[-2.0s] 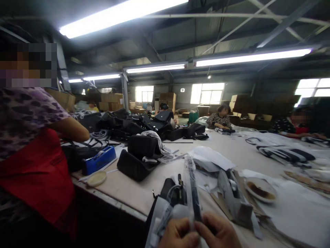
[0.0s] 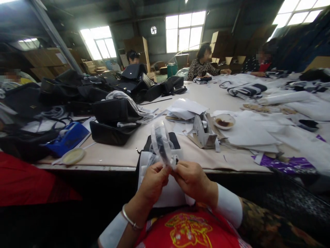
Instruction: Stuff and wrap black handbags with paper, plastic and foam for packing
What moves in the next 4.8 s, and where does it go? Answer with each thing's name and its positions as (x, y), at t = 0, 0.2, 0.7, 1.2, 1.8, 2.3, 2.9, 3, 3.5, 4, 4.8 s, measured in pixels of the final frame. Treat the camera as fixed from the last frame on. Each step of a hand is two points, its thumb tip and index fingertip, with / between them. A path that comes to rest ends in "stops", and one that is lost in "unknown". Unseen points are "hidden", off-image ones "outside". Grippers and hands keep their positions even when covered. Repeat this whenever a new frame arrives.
plastic-wrapped black strap: (163, 147) (170, 147) (165, 157) (172, 157) (170, 162) (168, 161) (166, 163) (167, 163) (166, 166) (168, 163) (168, 164)
white foam roll: (190, 200) (190, 200) (190, 200) (190, 200) (190, 200) (190, 200) (190, 200) (190, 200) (190, 200) (190, 200) (187, 181)
left hand: (170, 166)/(170, 174) (173, 167)/(173, 171) (171, 177)/(172, 180) (175, 179)/(179, 181) (175, 174)/(175, 175) (170, 166)/(176, 173) (172, 164)/(173, 168) (171, 164)/(173, 169) (170, 168)/(173, 170) (171, 171)/(173, 165) (175, 173)/(175, 171)
right hand: (174, 172)/(176, 179) (174, 174)/(175, 178) (172, 178)/(177, 183) (171, 171)/(172, 175) (175, 176)/(177, 180) (174, 177)/(179, 182) (178, 174)/(175, 175) (182, 162)/(174, 160) (167, 153)/(163, 153) (172, 158)/(176, 167) (189, 184)/(189, 182)

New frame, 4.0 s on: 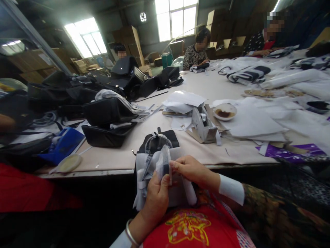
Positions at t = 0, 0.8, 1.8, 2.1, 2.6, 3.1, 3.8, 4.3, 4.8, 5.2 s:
plastic-wrapped black strap: (164, 165) (166, 166) (159, 166) (157, 167) (160, 165) (160, 162) (161, 163) stops
white foam roll: (189, 191) (187, 184) (168, 189) (167, 186) (168, 186) (167, 191) (169, 187) (173, 190) stops
left hand: (169, 174)/(170, 167) (172, 175)/(174, 173) (163, 173)/(169, 171) (163, 180)/(170, 175) (170, 183)/(170, 172) (171, 185)/(165, 170) (169, 185)/(171, 180) (164, 182)/(173, 184) (168, 186)/(177, 186) (174, 187)/(175, 179)
right hand: (169, 159)/(173, 168) (190, 184)/(189, 182) (166, 194)/(165, 189) (163, 194)/(165, 195) (169, 185)/(167, 175) (162, 170)/(161, 156) (170, 184)/(173, 189) (175, 192)/(177, 199) (174, 191)/(178, 198) (175, 191)/(179, 196)

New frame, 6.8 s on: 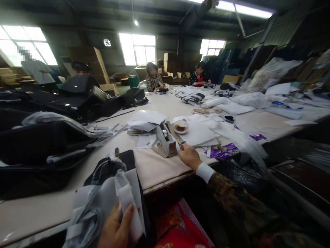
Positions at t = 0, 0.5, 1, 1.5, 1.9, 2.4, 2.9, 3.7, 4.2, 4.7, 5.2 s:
plastic-wrapped black strap: (121, 187) (123, 184) (119, 189) (116, 191) (117, 190) (119, 191) (120, 193) (117, 196) (117, 201) stops
white foam roll: (130, 211) (132, 211) (129, 217) (127, 220) (127, 219) (128, 219) (129, 220) (129, 221) (131, 230) (130, 225) (132, 224)
brown cardboard glue spatula: (180, 145) (190, 137) (153, 167) (156, 175) (162, 177) (160, 202) (146, 224) hidden hidden hidden hidden
small white paper strip: hidden hidden hidden hidden (153, 164) (140, 187) (139, 205) hidden hidden hidden hidden
left hand: (131, 205)/(133, 201) (134, 206)/(135, 201) (130, 210)/(135, 202) (127, 214)/(132, 201) (128, 213)/(132, 201) (128, 215)/(135, 207) (127, 216)/(135, 213) (130, 222)/(135, 211) (133, 220)/(133, 220) (132, 220)/(134, 214) (130, 225)/(133, 216)
right hand: (179, 153)/(179, 149) (187, 147)/(185, 151) (165, 176)/(167, 172) (146, 169)/(148, 170) (144, 164)/(145, 165) (138, 192)/(138, 187) (141, 202)/(141, 208) (116, 228)/(120, 220) (114, 226)/(120, 219) (127, 223)/(128, 225) (129, 221)/(138, 224)

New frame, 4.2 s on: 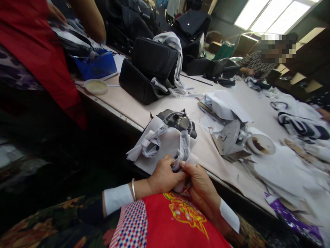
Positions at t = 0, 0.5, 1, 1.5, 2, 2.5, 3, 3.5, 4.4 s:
plastic-wrapped black strap: (184, 147) (182, 148) (182, 147) (183, 139) (182, 138) (183, 139) (180, 146) (181, 147) (182, 138)
white foam roll: (185, 175) (184, 171) (183, 171) (180, 183) (177, 185) (176, 184) (180, 171) (181, 173) (178, 178)
brown cardboard glue spatula: hidden hidden hidden hidden (188, 177) (190, 170) (192, 165) hidden hidden
left hand: (188, 171)/(184, 169) (188, 170)/(185, 166) (186, 172)/(184, 166) (185, 169)/(184, 164) (182, 170)/(182, 161) (183, 170)/(184, 162) (183, 168)/(181, 163) (184, 167)/(184, 165) (181, 168)/(182, 164)
right hand: (180, 162)/(179, 161) (189, 170)/(182, 169) (186, 168)/(185, 175) (181, 162)/(175, 160) (176, 163)/(178, 166) (170, 170)/(175, 172) (192, 171)/(190, 169) (187, 174)/(183, 169) (174, 161)/(178, 166)

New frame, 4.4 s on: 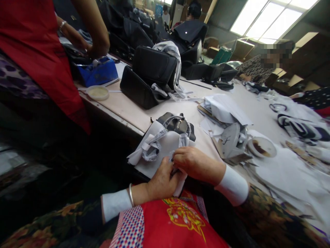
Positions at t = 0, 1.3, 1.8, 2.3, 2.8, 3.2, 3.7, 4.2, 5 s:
plastic-wrapped black strap: (183, 142) (183, 144) (181, 149) (181, 147) (179, 149) (178, 149) (181, 140) (181, 142) (181, 143)
white foam roll: (180, 183) (177, 190) (179, 178) (179, 182) (179, 176) (176, 187) (175, 190) (175, 190) (174, 187)
small white paper strip: hidden hidden (186, 161) (176, 165) (182, 161) hidden hidden hidden (171, 166)
left hand: (183, 172)/(183, 168) (186, 175)/(184, 169) (184, 174)/(181, 167) (184, 174)/(184, 169) (181, 172)/(184, 164) (182, 172)/(183, 166) (180, 173)/(182, 170) (182, 171)/(182, 175) (181, 169)/(180, 172)
right hand: (175, 166)/(180, 170) (179, 169)/(176, 171) (187, 160)/(188, 156) (177, 160)/(183, 168) (179, 162)/(179, 163) (180, 171)/(176, 170) (173, 167)/(176, 170) (173, 165)/(175, 170) (178, 171)/(171, 166)

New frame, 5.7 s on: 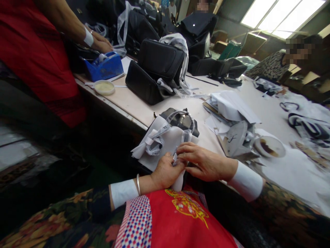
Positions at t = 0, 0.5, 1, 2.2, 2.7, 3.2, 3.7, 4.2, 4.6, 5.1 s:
plastic-wrapped black strap: (186, 139) (185, 135) (186, 135) (186, 134) (186, 135) (185, 139) (185, 144) (189, 144) (190, 144) (188, 143)
white foam roll: (178, 181) (178, 182) (177, 183) (177, 182) (177, 182) (177, 181) (178, 180) (185, 177) (188, 175) (185, 173)
small white paper strip: (175, 158) (174, 156) hidden hidden hidden (173, 151) (177, 161) (187, 159) (193, 159) (188, 156)
right hand: (184, 168)/(175, 165) (178, 158)/(175, 154) (173, 159)/(179, 163) (175, 156)/(175, 159) unknown

